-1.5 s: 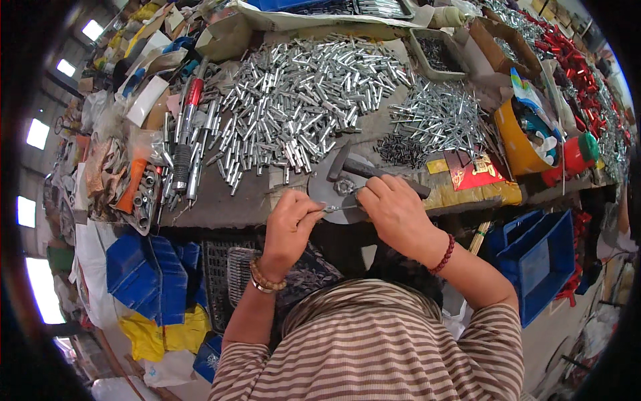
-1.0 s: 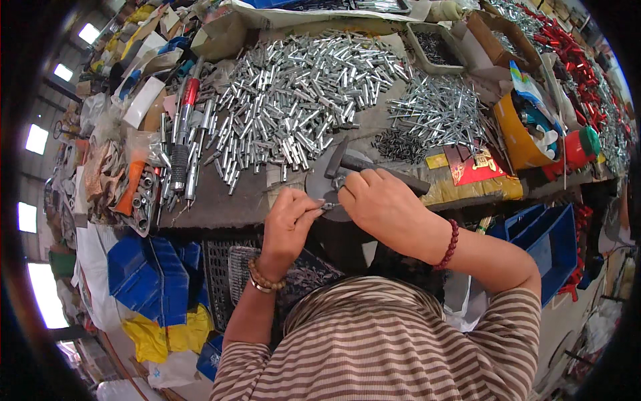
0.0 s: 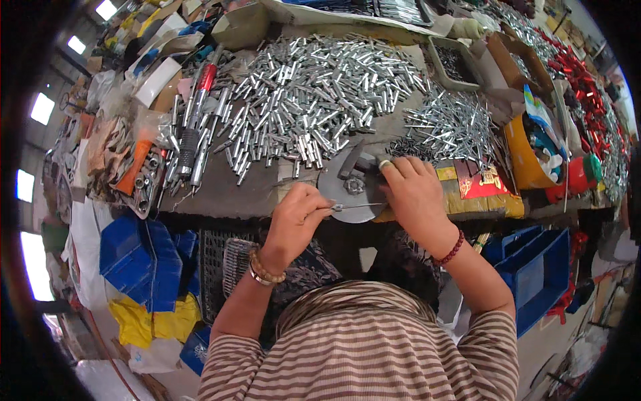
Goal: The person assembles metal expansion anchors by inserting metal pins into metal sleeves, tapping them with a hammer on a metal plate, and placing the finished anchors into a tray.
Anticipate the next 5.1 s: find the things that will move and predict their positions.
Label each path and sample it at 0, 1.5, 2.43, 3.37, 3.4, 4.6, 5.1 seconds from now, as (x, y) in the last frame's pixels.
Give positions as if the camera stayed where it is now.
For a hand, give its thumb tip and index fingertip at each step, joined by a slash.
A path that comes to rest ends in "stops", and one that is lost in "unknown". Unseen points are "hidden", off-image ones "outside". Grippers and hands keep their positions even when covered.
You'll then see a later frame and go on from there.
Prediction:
hammer with dark handle: (375, 168) (376, 185) stops
silver anchor (sleeve with pin): (346, 207) (345, 214) (245, 287) hidden hidden hidden hidden
silver metal sleeve: hidden hidden hidden hidden hidden (285, 172) (281, 195)
left hand: (326, 210)/(326, 204) (328, 220)/(322, 197) (251, 285)/(240, 282) (216, 283)/(216, 284) (214, 278)/(215, 279) (286, 179)/(283, 164) (287, 199)/(285, 190)
right hand: (387, 186)/(380, 169) (360, 251)/(365, 244) (351, 255)/(345, 250) (351, 259)/(348, 254) (351, 260)/(348, 255) (423, 197)/(430, 189) (449, 142)/(450, 141)

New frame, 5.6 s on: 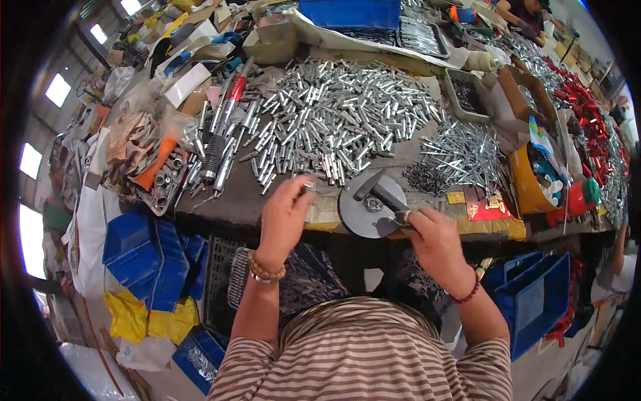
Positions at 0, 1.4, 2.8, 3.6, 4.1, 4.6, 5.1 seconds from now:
hammer with dark handle: (391, 199) (391, 199) (391, 198) (390, 199) (395, 202) (394, 221) (410, 215)
silver metal sleeve: (309, 186) (356, 222) stops
thin metal pin: (398, 224) (372, 223) (385, 226) (384, 225) (384, 225) (379, 226) (383, 221)
left hand: (313, 195)/(310, 183) (347, 224)/(346, 218) stops
right hand: (409, 231)/(409, 224) (388, 227)/(385, 224) (398, 215)/(409, 206) (367, 231)/(365, 218) (409, 219)/(410, 204) (410, 248)/(403, 237) (416, 245)/(417, 237)

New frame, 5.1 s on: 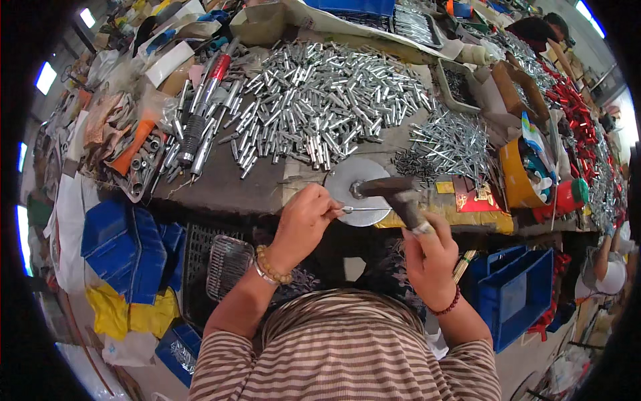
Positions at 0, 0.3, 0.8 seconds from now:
hammer with dark handle: (401, 204) (373, 211) (380, 188)
thin metal pin: (371, 209) (369, 211) (365, 225)
right hand: (405, 235)/(407, 227) (393, 240)/(383, 226) (381, 238)/(386, 233)

